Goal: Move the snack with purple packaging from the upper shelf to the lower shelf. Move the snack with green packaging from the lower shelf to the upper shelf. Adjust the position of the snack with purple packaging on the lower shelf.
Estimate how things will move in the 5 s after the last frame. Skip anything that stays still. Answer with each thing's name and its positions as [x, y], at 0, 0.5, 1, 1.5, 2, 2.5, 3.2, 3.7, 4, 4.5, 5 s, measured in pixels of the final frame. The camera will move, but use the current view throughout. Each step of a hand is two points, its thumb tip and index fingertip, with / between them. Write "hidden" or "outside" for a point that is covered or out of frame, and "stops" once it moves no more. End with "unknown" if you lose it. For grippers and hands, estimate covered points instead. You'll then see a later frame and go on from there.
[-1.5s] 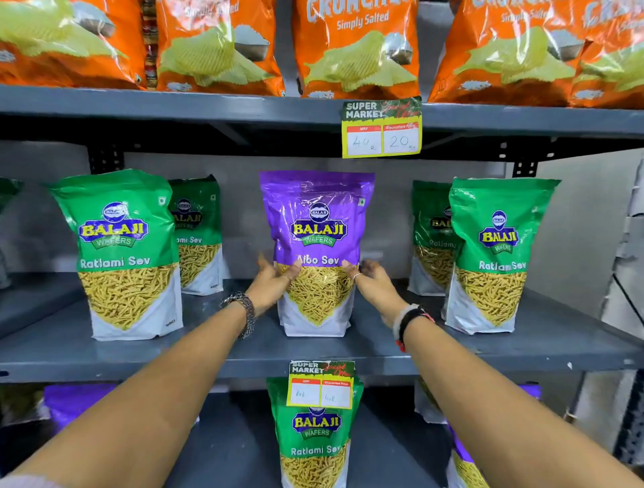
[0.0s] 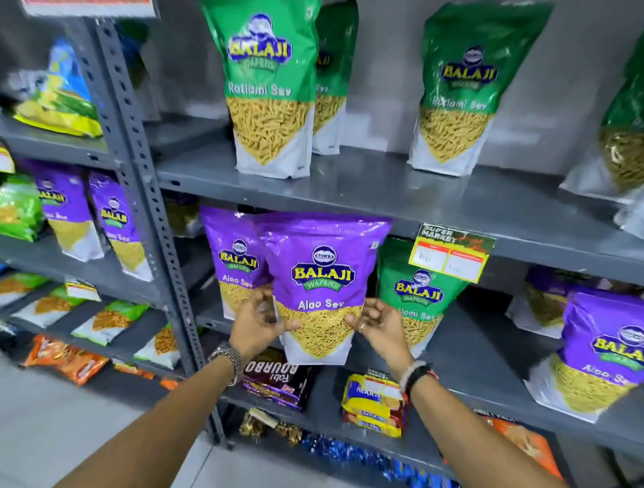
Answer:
green Ratlami Sev snack bag: [418, 300] [418, 300] [418, 300] [408, 301] [413, 314] [463, 357] [558, 101] [489, 116] [480, 114] stops
left hand: [295, 326]/[281, 300] [303, 313]/[297, 293] [313, 329]/[304, 321] [390, 325]/[382, 318] [397, 338]/[384, 322] [453, 394]/[424, 358] [559, 167]/[511, 149] [490, 150]/[457, 147] [463, 151]/[445, 143] [413, 160]/[409, 137] [324, 297]/[325, 284]
right hand: [347, 323]/[354, 309] [344, 315]/[351, 301] [358, 335]/[363, 327] [423, 338]/[446, 334] [419, 343]/[431, 335] [473, 395]/[489, 389] [586, 168]/[598, 157] [508, 153]/[517, 148] [501, 157]/[517, 144] [518, 172]/[536, 158] [400, 323]/[397, 313]

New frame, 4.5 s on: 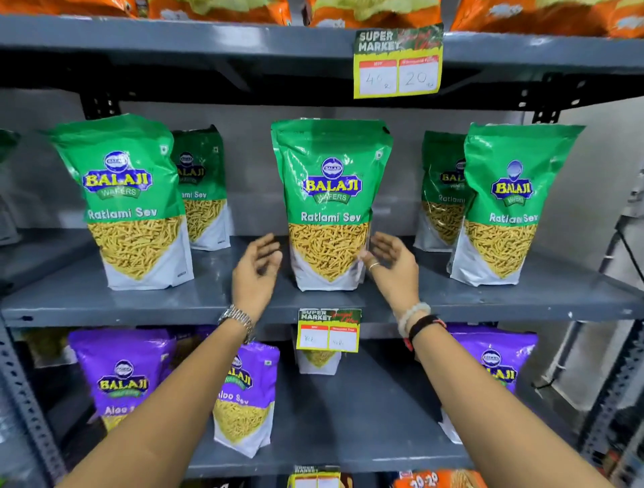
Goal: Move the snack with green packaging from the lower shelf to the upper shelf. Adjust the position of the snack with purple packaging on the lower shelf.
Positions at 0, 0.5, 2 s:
purple Aloo Sev snack bag: [245, 394] [245, 394] [316, 385]
left hand: [279, 256]/[273, 237] [228, 401]/[228, 386] [307, 418]/[289, 398]
right hand: [360, 254]/[371, 240] [308, 408]/[305, 397] [343, 409]/[345, 390]

